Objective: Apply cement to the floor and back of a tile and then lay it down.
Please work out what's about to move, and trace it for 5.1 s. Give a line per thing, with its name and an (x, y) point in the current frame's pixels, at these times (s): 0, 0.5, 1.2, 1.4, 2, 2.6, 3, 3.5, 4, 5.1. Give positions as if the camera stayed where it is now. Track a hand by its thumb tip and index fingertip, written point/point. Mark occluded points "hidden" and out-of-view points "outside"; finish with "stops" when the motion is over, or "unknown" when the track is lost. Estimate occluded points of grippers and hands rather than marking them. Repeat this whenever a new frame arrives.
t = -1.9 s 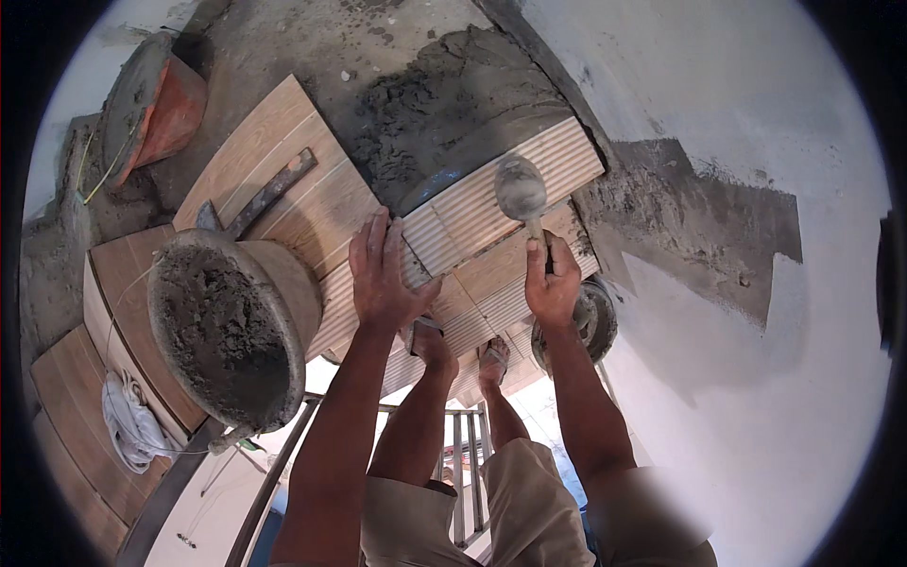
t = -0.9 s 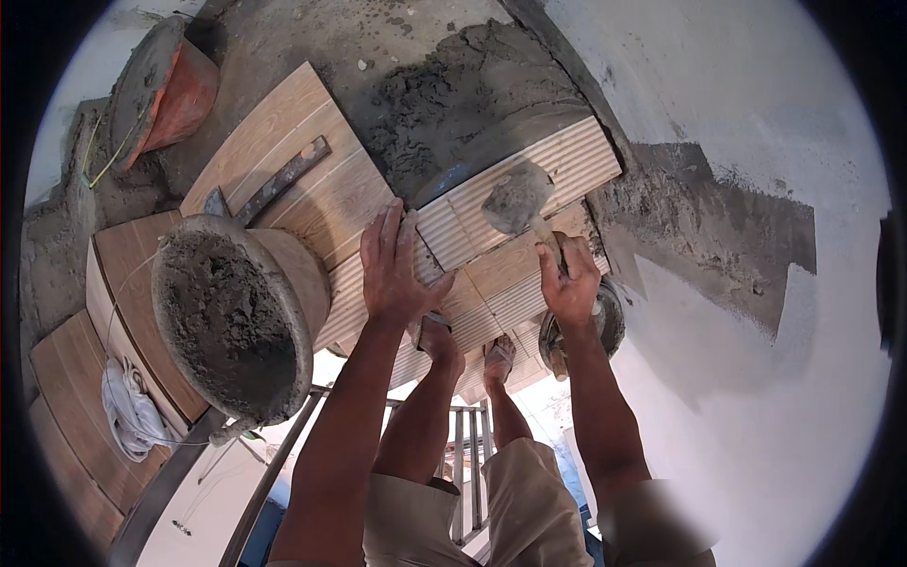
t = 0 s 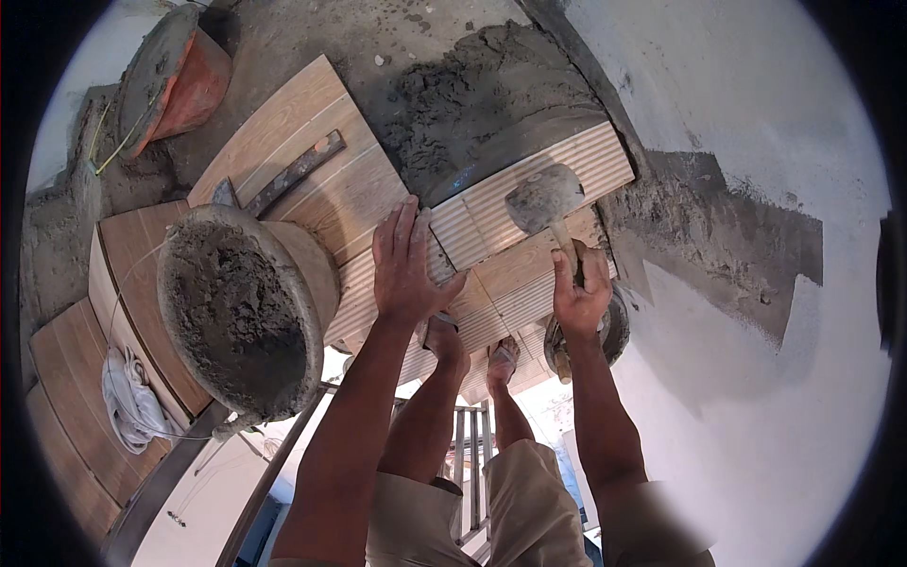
cement-stained rubber mallet: (547, 204) (553, 206) (586, 209) (587, 211) (587, 211) (615, 215) (609, 224) (605, 226) (618, 218) (617, 205)
right hand: (557, 254)/(569, 240) (560, 257)/(569, 245) (580, 258)/(589, 252) (574, 259)/(585, 250) (573, 258)/(583, 251) (570, 256)/(582, 246) (569, 262)/(582, 250) (574, 260)/(584, 251) (581, 253)/(589, 246) (586, 244)/(593, 237)

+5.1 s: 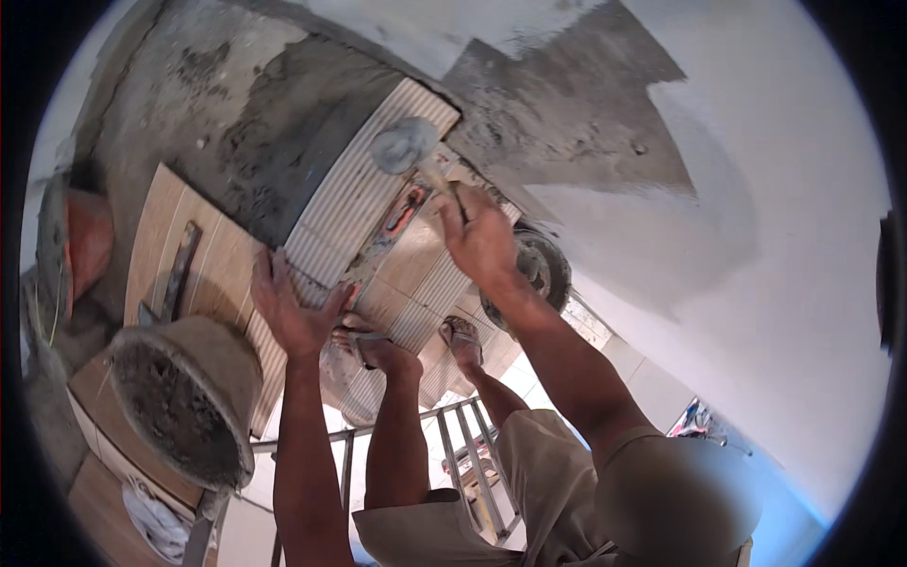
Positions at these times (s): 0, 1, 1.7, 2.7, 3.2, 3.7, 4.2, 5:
cement-stained rubber mallet: (408, 152) (417, 141) (410, 165) (409, 265) stops
left hand: (342, 288)/(284, 249) (341, 286)/(287, 244) (346, 287)/(288, 246) (347, 288)/(278, 245) (359, 302)/(301, 264) (481, 428)/(450, 387) (511, 414)/(500, 384) unknown
right hand: (444, 202)/(454, 192) (454, 193)/(465, 184) (459, 215)/(469, 198) (441, 297)/(448, 287) (463, 308)/(471, 298) (456, 122)/(477, 141) (393, 183)/(430, 190) (547, 215)/(361, 204)

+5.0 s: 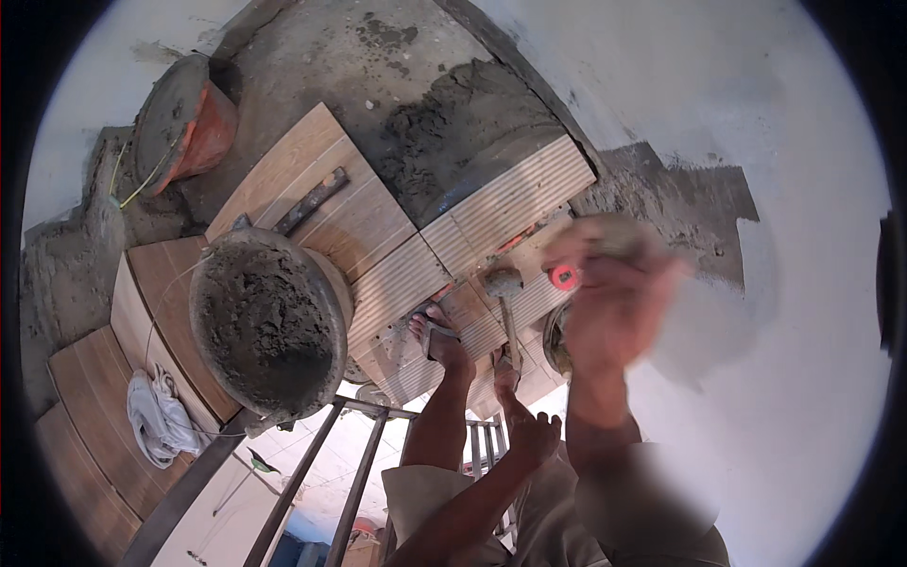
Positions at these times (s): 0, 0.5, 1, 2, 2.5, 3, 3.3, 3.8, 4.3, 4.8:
cement-stained rubber mallet: (503, 288) (503, 288) (500, 286) (580, 221) (588, 237) (577, 228) (581, 217) (577, 234) (572, 231) (590, 232)
right hand: (682, 269)/(586, 228) (449, 277)/(470, 252) (497, 330)/(514, 322) (564, 256)/(553, 253) (570, 260)/(560, 259) (555, 251)/(549, 253) (557, 241)/(550, 247) (557, 258)/(550, 257) (555, 267)/(547, 265) (573, 266)/(561, 260)

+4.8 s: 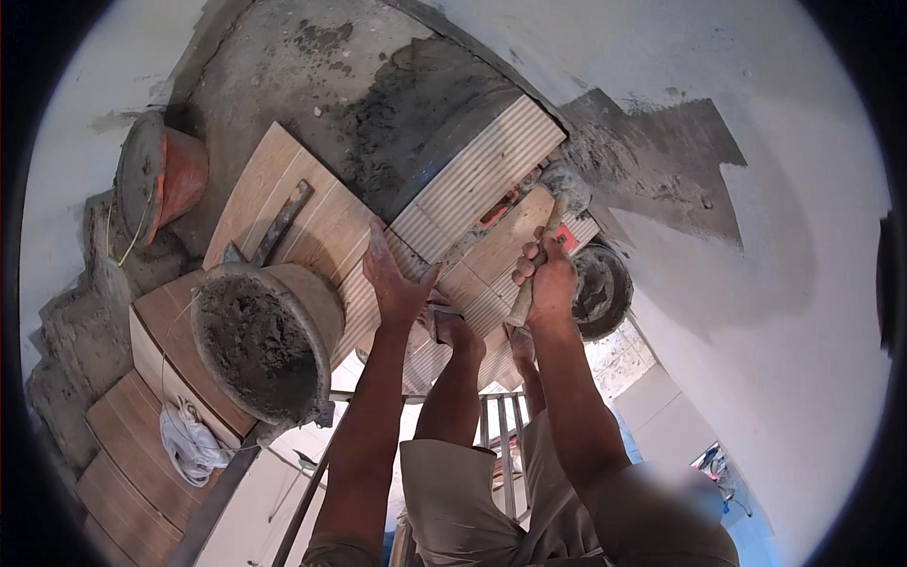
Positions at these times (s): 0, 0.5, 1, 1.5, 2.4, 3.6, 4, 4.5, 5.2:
cement-stained rubber mallet: (565, 194) (560, 185) (560, 184) (564, 179) (566, 181) (513, 256) stops
right hand: (550, 235)/(537, 230) (545, 226)/(532, 222) (540, 230)/(529, 223) (533, 223)/(527, 232) (531, 224)/(523, 236) (498, 305)/(511, 305) (535, 176)/(541, 176) (535, 150)/(538, 155) (539, 149)/(543, 160)

